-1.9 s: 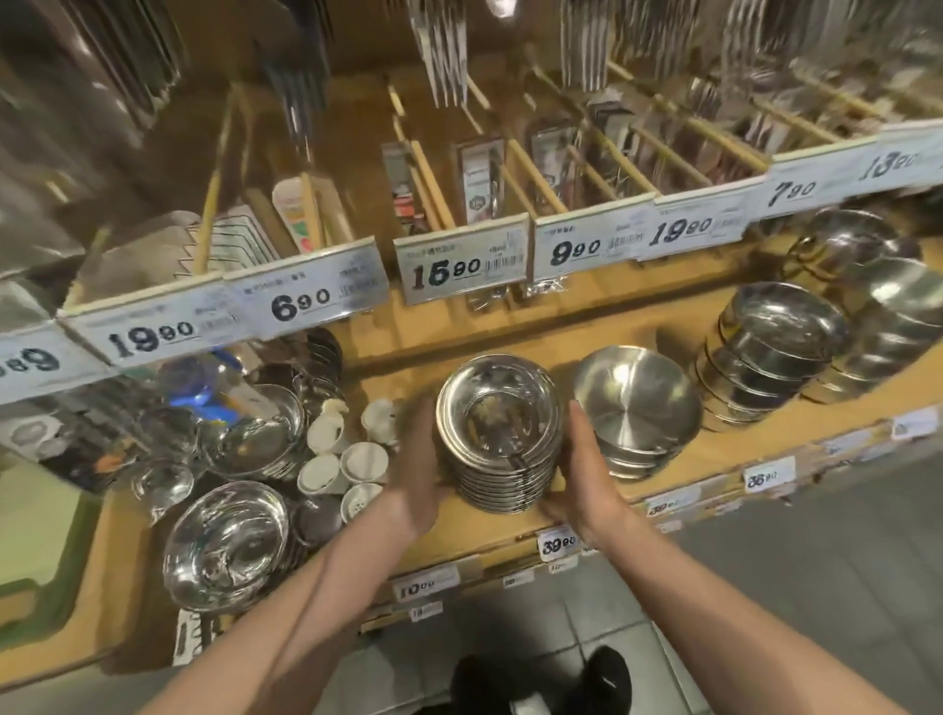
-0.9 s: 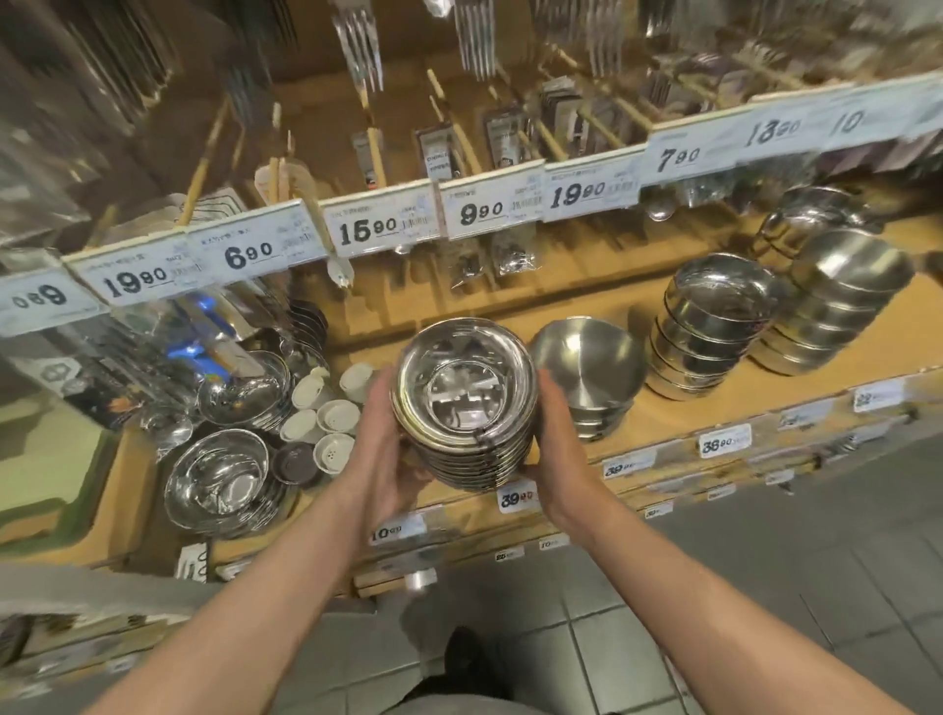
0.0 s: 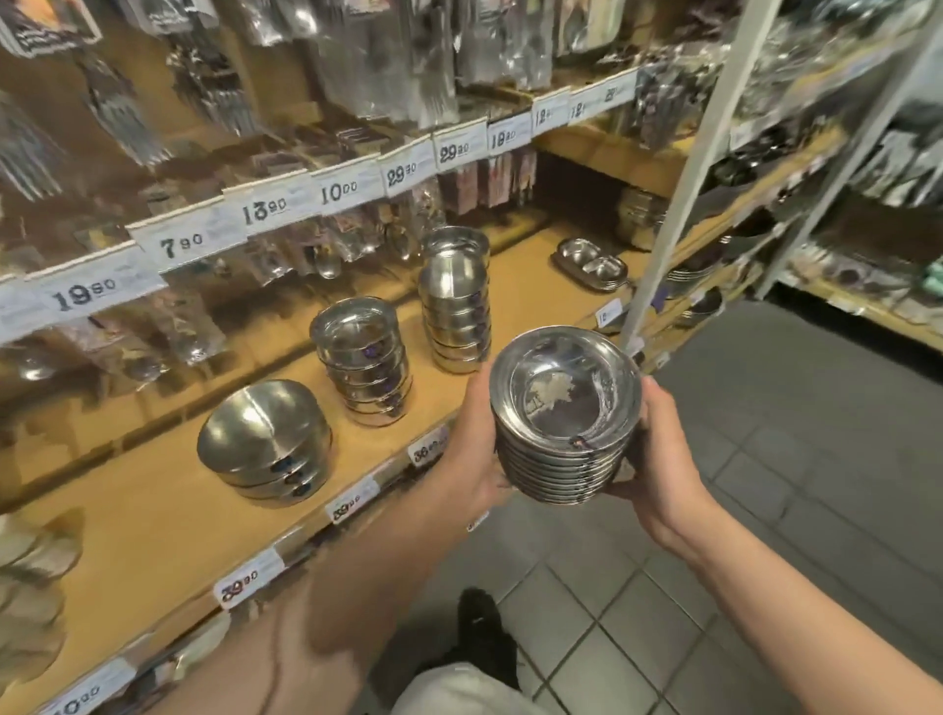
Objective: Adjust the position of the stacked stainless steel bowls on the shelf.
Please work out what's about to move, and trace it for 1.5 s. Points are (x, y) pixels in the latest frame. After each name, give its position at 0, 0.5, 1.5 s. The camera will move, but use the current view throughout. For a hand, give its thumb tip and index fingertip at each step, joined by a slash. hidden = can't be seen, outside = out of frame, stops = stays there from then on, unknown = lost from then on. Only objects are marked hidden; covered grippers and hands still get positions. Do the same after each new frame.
tall stack of shallow steel dishes: (564, 413) (595, 287) (553, 257)
left hand: (501, 361)/(545, 387) (552, 255)/(579, 280) (514, 242)/(526, 255)
right hand: (642, 371)/(594, 375) (648, 250)/(615, 257) (575, 229)/(554, 240)

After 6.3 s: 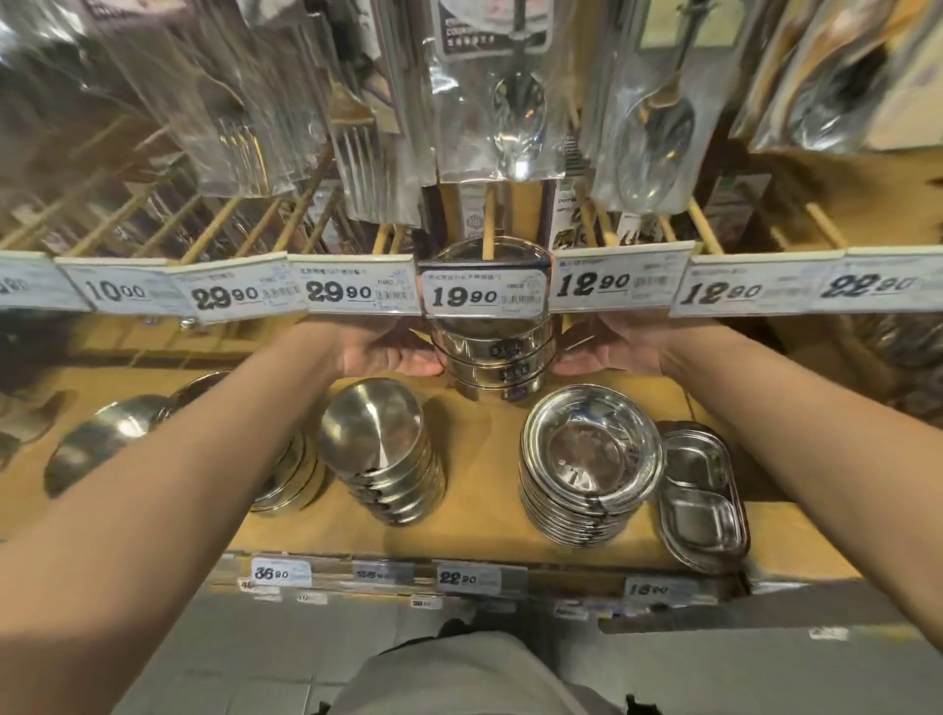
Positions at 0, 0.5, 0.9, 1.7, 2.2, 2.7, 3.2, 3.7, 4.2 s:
stack of three shiny straight-sided steel bowls: (494, 336) (496, 341) (492, 355) (503, 380) (523, 428) (430, 532) outside outside outside
left hand: (427, 319)/(443, 336) (420, 306)/(448, 339) (418, 308)/(448, 341) (421, 321)/(452, 370) (444, 363)/(472, 417) (306, 464)/(381, 535) outside outside outside
right hand: (570, 321)/(552, 339) (558, 309)/(545, 331) (561, 321)/(539, 350) (583, 325)/(552, 373) (606, 375)/(567, 418) (527, 470)/(493, 501) outside outside outside

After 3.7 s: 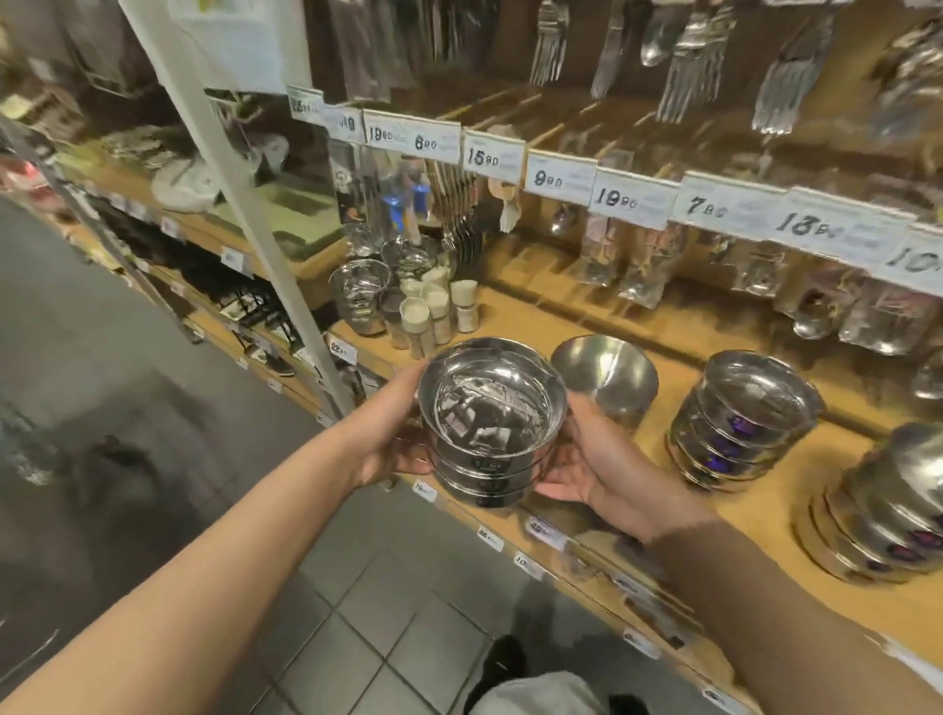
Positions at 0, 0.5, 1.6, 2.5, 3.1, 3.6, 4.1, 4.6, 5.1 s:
stack of three shiny straight-sided steel bowls: (491, 419) (473, 335) (494, 321) (492, 326) (488, 322) (490, 325) (488, 322) stops
left hand: (441, 361)/(460, 407) (443, 286)/(460, 323) (480, 291)/(478, 309) (474, 302)/(474, 298) (474, 294)/(471, 295) (467, 300)/(469, 310) (469, 308)/(472, 306) (471, 271)/(483, 271) (548, 339)/(564, 340)
right hand: (555, 384)/(531, 407) (522, 320)/(499, 342) (537, 334)/(519, 333) (533, 331)/(534, 334) (528, 329)/(519, 328) (535, 333)/(532, 331) (536, 333)/(531, 329) (569, 340)/(570, 331) (629, 395)/(615, 383)

